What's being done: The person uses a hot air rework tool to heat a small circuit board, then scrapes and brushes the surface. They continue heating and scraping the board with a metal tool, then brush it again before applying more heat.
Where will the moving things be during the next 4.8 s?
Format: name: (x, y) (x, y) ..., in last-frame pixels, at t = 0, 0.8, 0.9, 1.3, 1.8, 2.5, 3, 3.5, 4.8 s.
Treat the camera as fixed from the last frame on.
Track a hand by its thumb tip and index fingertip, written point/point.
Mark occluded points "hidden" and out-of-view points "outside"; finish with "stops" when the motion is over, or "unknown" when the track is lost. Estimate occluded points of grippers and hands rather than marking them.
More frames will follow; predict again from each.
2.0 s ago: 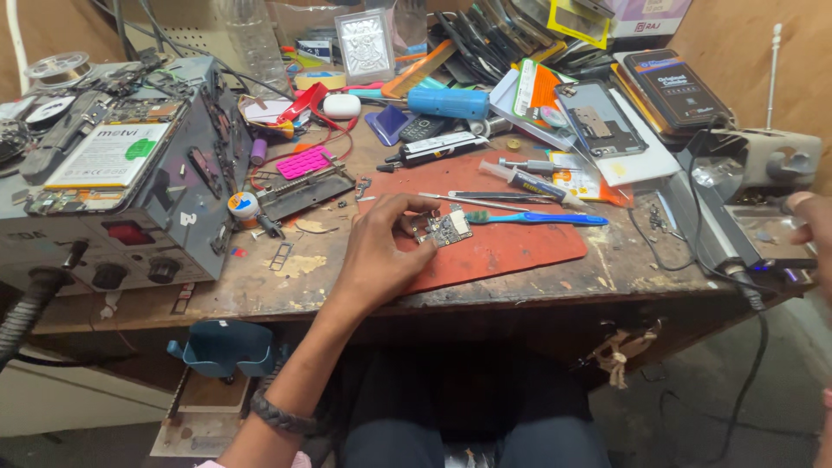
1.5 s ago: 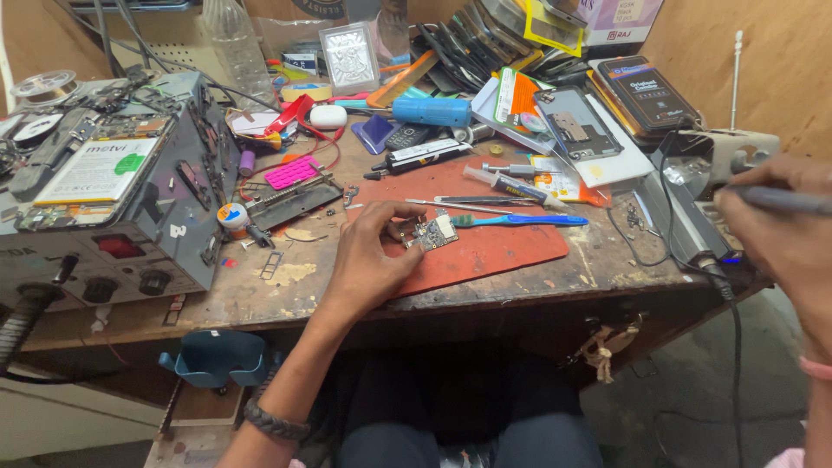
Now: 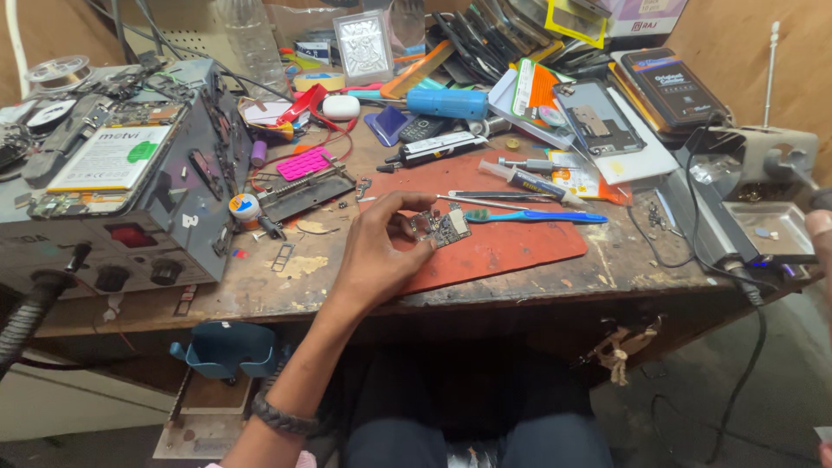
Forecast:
small circuit board: (446, 227) (455, 240) (454, 239) (454, 238) (455, 242) (466, 253) stops
blue-gray soldering iron: hidden (614, 258) (614, 258) (615, 247) (596, 267) (588, 261) (592, 260) (596, 246) (593, 246)
left hand: (429, 242)/(431, 200) (436, 255)/(451, 218) (436, 255)/(451, 218) (439, 256)/(453, 211) (439, 263)/(456, 218) (449, 273)/(455, 207) (454, 271)/(443, 235) stops

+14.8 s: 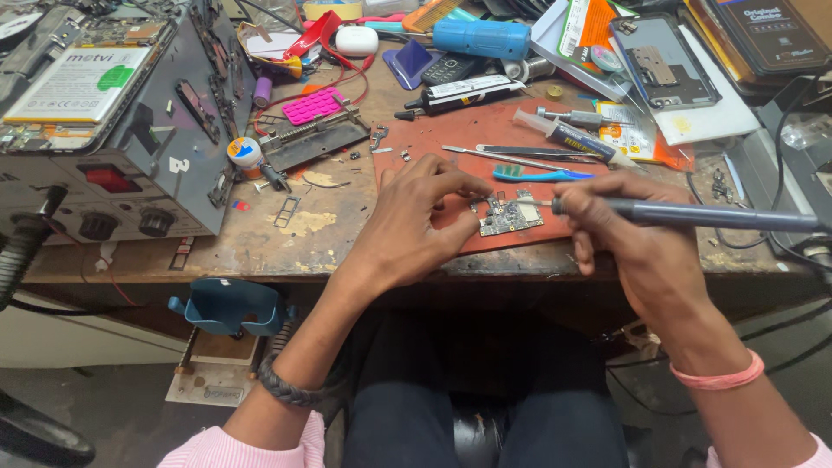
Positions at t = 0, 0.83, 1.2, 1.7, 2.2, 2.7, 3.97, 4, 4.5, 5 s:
blue-gray soldering iron: (686, 214) (666, 228) (666, 232) (666, 233) (667, 234) (674, 236) (700, 201) (699, 203) (692, 212) (694, 216)
right hand: (577, 195)/(559, 190) (543, 216)/(548, 212) (543, 219)/(550, 222) (544, 219)/(549, 222) (547, 220)/(552, 221) (551, 221)/(557, 224) (595, 181)/(594, 173) (593, 184)/(592, 173) (587, 197)/(586, 180) (585, 211)/(582, 205)

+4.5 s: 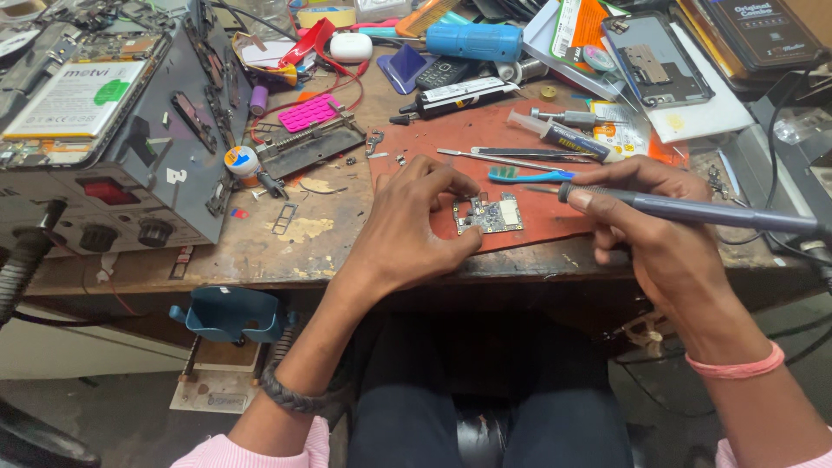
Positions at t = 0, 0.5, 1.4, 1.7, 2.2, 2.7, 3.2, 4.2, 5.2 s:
blue-gray soldering iron: (686, 211) (689, 215) (687, 215) (687, 216) (685, 223) (691, 221) (695, 216) (671, 228) (654, 232)
right hand: (581, 198)/(580, 181) (580, 212)/(577, 206) (577, 216)/(574, 210) (575, 218)/(576, 213) (569, 220)/(572, 215) (572, 227)/(576, 218) (576, 230)/(577, 220) (565, 223)/(581, 221) (550, 231)/(564, 221)

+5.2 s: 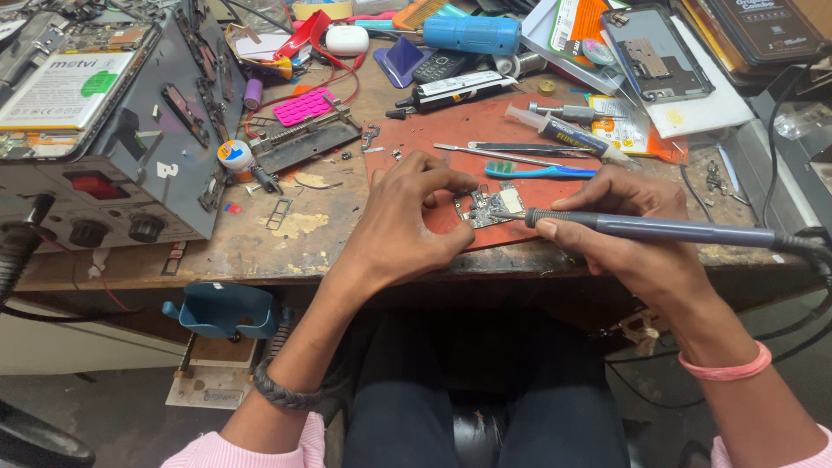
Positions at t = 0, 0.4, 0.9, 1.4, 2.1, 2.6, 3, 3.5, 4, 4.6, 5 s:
left hand: (467, 227)/(472, 189) (466, 227)/(474, 187) (466, 226)/(474, 187) (467, 227)/(475, 188) (467, 228)/(472, 184) (465, 229)/(468, 163) (465, 230)/(470, 166) (466, 228)/(472, 170) stops

